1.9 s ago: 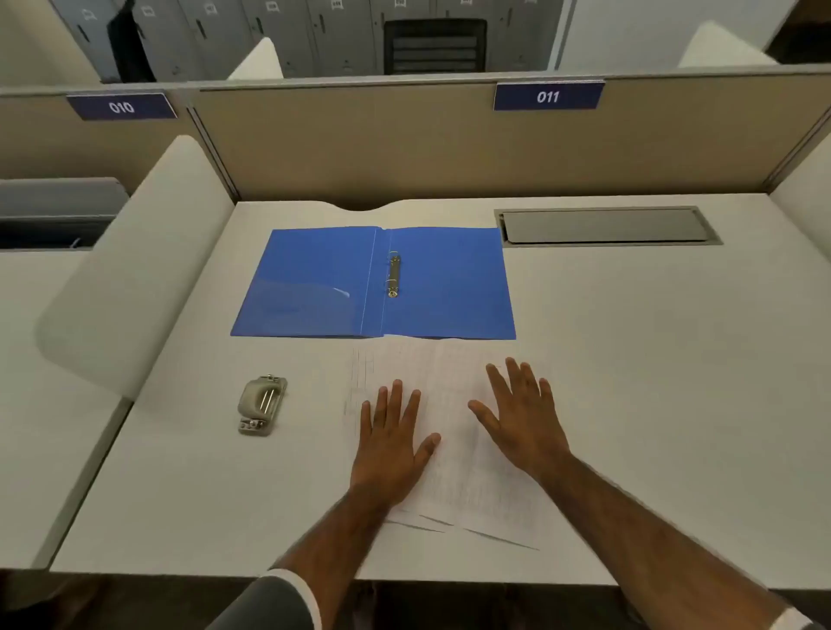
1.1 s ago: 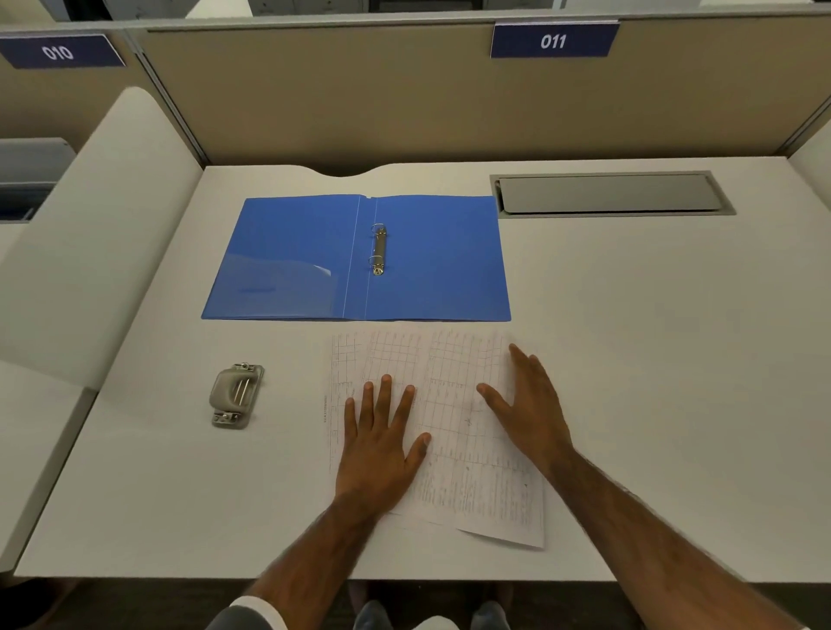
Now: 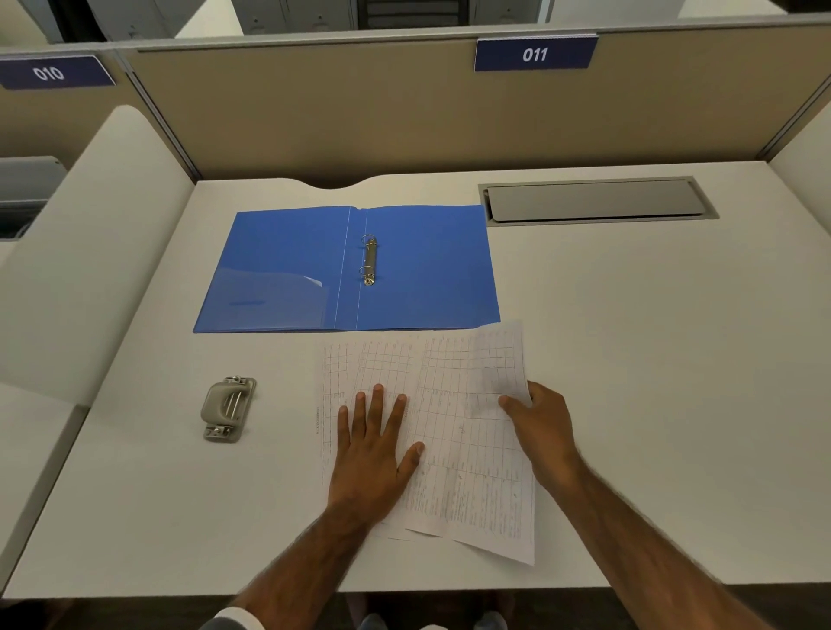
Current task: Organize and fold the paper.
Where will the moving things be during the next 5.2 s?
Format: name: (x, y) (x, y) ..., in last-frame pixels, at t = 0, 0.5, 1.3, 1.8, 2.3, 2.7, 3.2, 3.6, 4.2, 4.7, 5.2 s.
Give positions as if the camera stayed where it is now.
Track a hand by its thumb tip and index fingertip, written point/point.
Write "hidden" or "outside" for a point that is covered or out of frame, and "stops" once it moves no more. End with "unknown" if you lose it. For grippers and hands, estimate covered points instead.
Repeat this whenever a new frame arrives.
stack of printed paper sheets: (441, 431) (424, 432) (408, 430) (411, 426) (426, 319) (451, 330) (415, 375) (384, 420) (384, 423) (376, 420) (383, 424)
left hand: (422, 444)/(395, 393) (388, 402)/(355, 359) (377, 404)/(361, 374) (387, 399)/(345, 363) (357, 324)/(367, 319) (395, 339)/(391, 328) (363, 359)/(360, 353) (345, 401)/(332, 390) (350, 404)/(330, 386) stops
right hand: (502, 387)/(502, 386) (476, 382)/(465, 385) (436, 384)/(446, 351) (452, 390)/(447, 383) (480, 343)/(482, 323) (483, 343)/(490, 327) (443, 367)/(442, 351) (405, 387)/(415, 385) (398, 379)/(411, 362) (386, 381)/(396, 375) (403, 398)/(402, 389)

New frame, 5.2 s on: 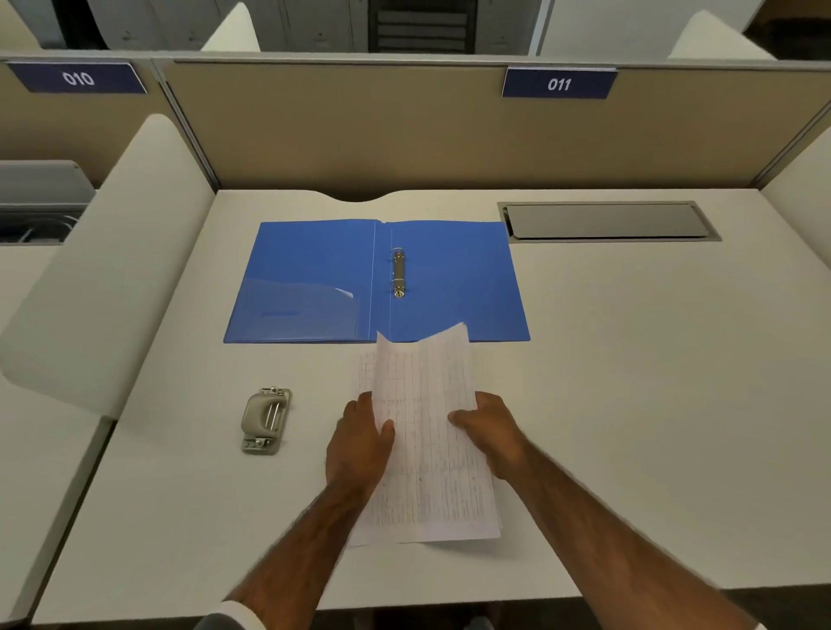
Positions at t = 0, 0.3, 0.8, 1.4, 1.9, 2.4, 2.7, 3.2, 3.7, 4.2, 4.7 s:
stack of printed paper sheets: (423, 435) (445, 382) (484, 327) (478, 333) (478, 350) (479, 349) (470, 361) (448, 426) (454, 440) stops
left hand: (394, 416)/(369, 395) (398, 384)/(389, 367) (436, 331)/(433, 313) (431, 336)/(425, 324) (434, 356)/(430, 346) (442, 357)/(441, 355) (435, 362)/(430, 360) (410, 420)/(382, 394) (436, 437)/(420, 393) (452, 454)/(423, 401) (342, 397)/(319, 370)
right hand: (448, 409)/(445, 400) (490, 378)/(483, 364) (513, 339)/(513, 314) (508, 348)/(505, 331) (509, 361)/(507, 345) (503, 365)/(506, 360) (517, 368)/(512, 357) (494, 410)/(493, 403) (485, 421)/(508, 390) (490, 423)/(501, 397) (487, 426)/(498, 404)

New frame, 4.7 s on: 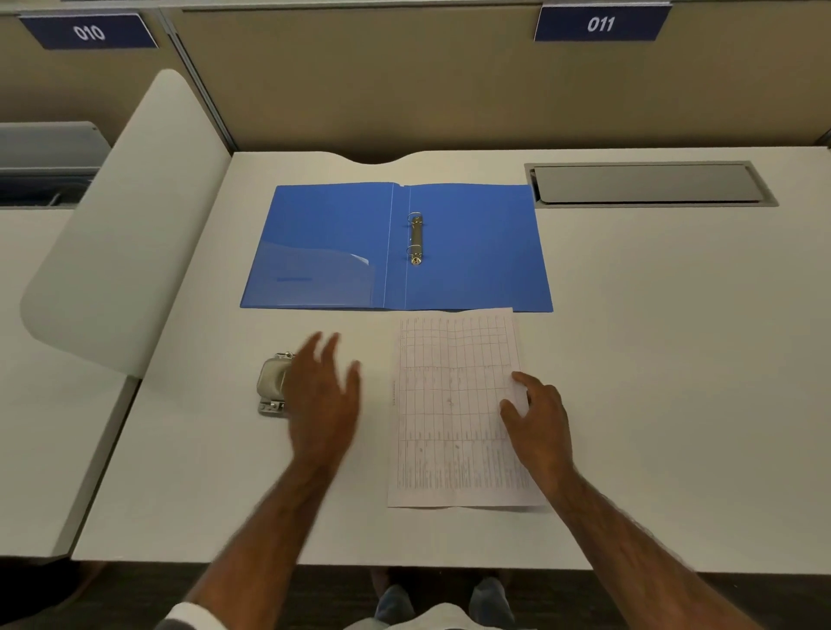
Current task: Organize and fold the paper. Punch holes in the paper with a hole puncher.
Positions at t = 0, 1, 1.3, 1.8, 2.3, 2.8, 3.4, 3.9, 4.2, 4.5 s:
grey metal hole punch: (278, 383) (345, 388) (365, 390) (373, 390) (376, 388) (379, 387) stops
left hand: (355, 363)/(332, 336) (350, 363)/(331, 360) (364, 367)/(360, 364) (373, 365)/(362, 362) (369, 364)/(359, 379) (367, 365)/(363, 378) stops
right hand: (503, 397)/(516, 375) (529, 403)/(527, 400) (527, 402)/(526, 401) (527, 404)/(523, 402) (516, 396)/(519, 398) stops

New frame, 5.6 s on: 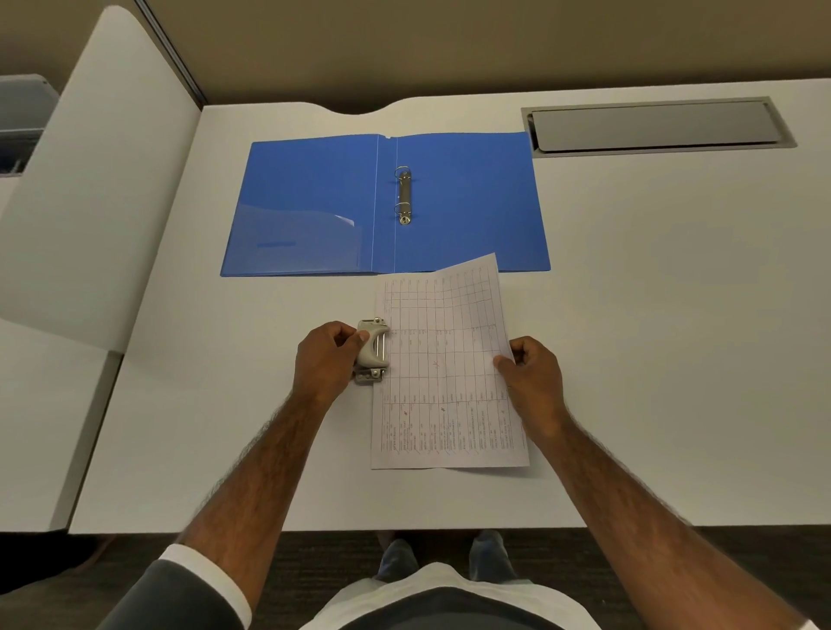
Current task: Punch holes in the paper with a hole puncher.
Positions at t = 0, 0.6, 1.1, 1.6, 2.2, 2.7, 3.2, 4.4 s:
stack of printed paper sheets: (444, 366) (446, 368) (444, 369) (449, 371) (448, 370) (446, 369) (450, 371) (461, 370)
grey metal hole punch: (370, 351) (374, 352) (374, 353) (375, 353) (374, 352) (377, 347) (378, 341) (351, 360)
left hand: (362, 330)/(358, 341) (366, 333)/(361, 342) (367, 333)/(361, 343) (367, 333)/(359, 340) (366, 310)/(343, 298) (381, 307)/(351, 285) (371, 310)/(342, 289) (344, 340)/(341, 339)
right hand: (499, 352)/(500, 355) (505, 344)/(509, 358) (502, 349)/(506, 357) (506, 348)/(510, 357) (503, 347)/(507, 356) (502, 346)/(508, 355) (503, 347)/(509, 357) (520, 349)/(518, 355)

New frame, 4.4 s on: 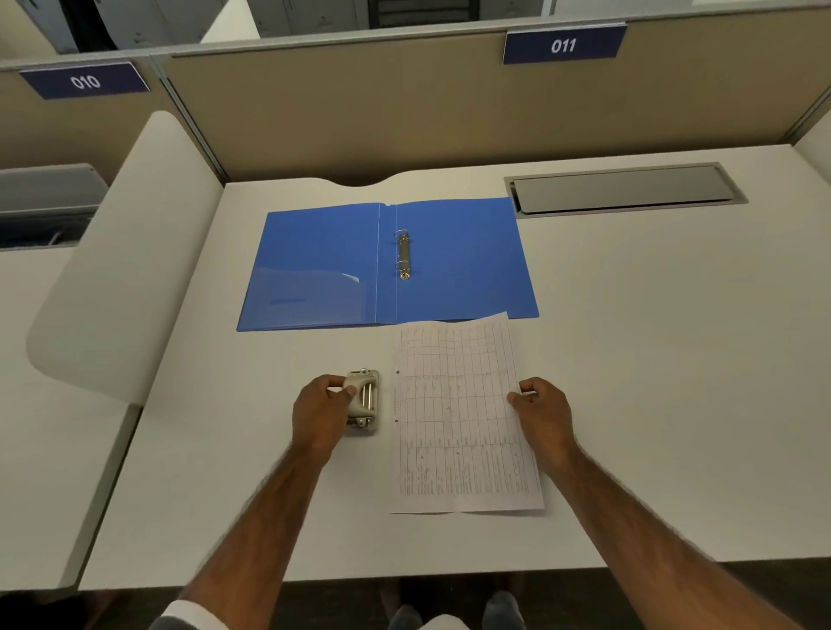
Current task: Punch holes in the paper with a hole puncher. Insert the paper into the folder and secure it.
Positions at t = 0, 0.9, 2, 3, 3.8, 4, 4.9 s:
stack of printed paper sheets: (461, 412) (501, 403) (518, 317) (535, 313) stops
grey metal hole punch: (360, 401) (284, 392) stops
blue ring binder: (387, 261) (387, 261) (407, 276) (439, 305) stops
left hand: (351, 386)/(349, 385) (272, 377)/(273, 379) (459, 351)/(437, 314) (331, 381)/(313, 354) (386, 327)/(388, 318) (453, 309)/(451, 306) (449, 312)/(446, 318)
right hand: (515, 390)/(513, 396) (554, 370)/(550, 372) (564, 300)/(562, 299) (571, 296)/(585, 286) (478, 311)/(475, 312) (468, 309)/(465, 311) (467, 321)/(464, 313)

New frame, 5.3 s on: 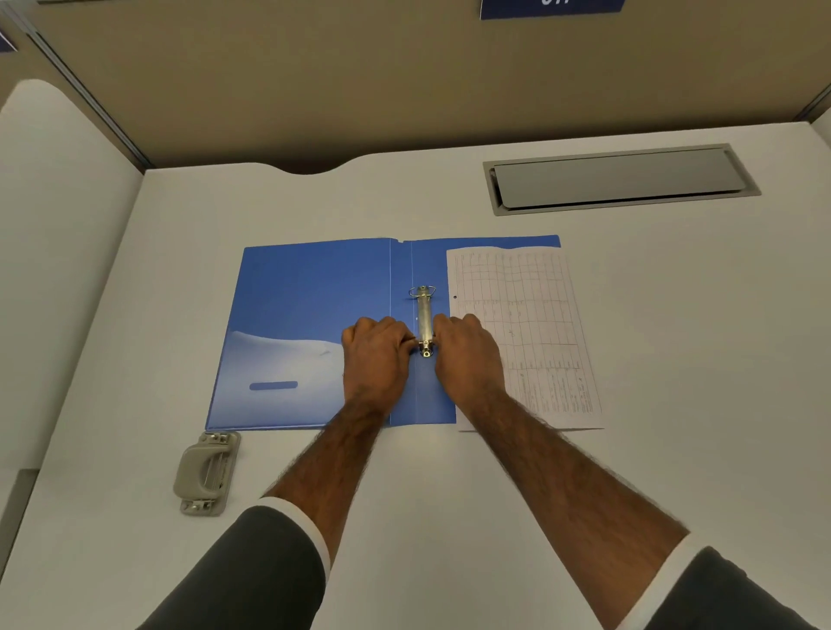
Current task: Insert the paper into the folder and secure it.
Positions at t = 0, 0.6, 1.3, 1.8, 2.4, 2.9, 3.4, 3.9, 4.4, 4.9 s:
stack of printed paper sheets: (519, 335) (519, 335) (520, 341) (519, 340) (521, 337) (553, 271) (529, 272) (491, 316) (502, 318) (500, 320)
left hand: (409, 337)/(405, 344) (496, 404)/(492, 366) (497, 405)/(489, 367) (499, 404)/(489, 367) (499, 401)/(489, 363) (487, 271)/(495, 265) (444, 298)/(448, 295) (423, 337)/(420, 334) (434, 338)/(428, 329) (428, 327)/(423, 317)
right hand: (449, 352)/(442, 343) (564, 369)/(596, 364) (551, 358)/(588, 378) (515, 374)/(577, 362) (551, 323)/(547, 317) (600, 300)/(595, 282) (575, 288)/(575, 281) (535, 303)/(534, 295) (543, 299)/(547, 293) (541, 304)/(545, 294)

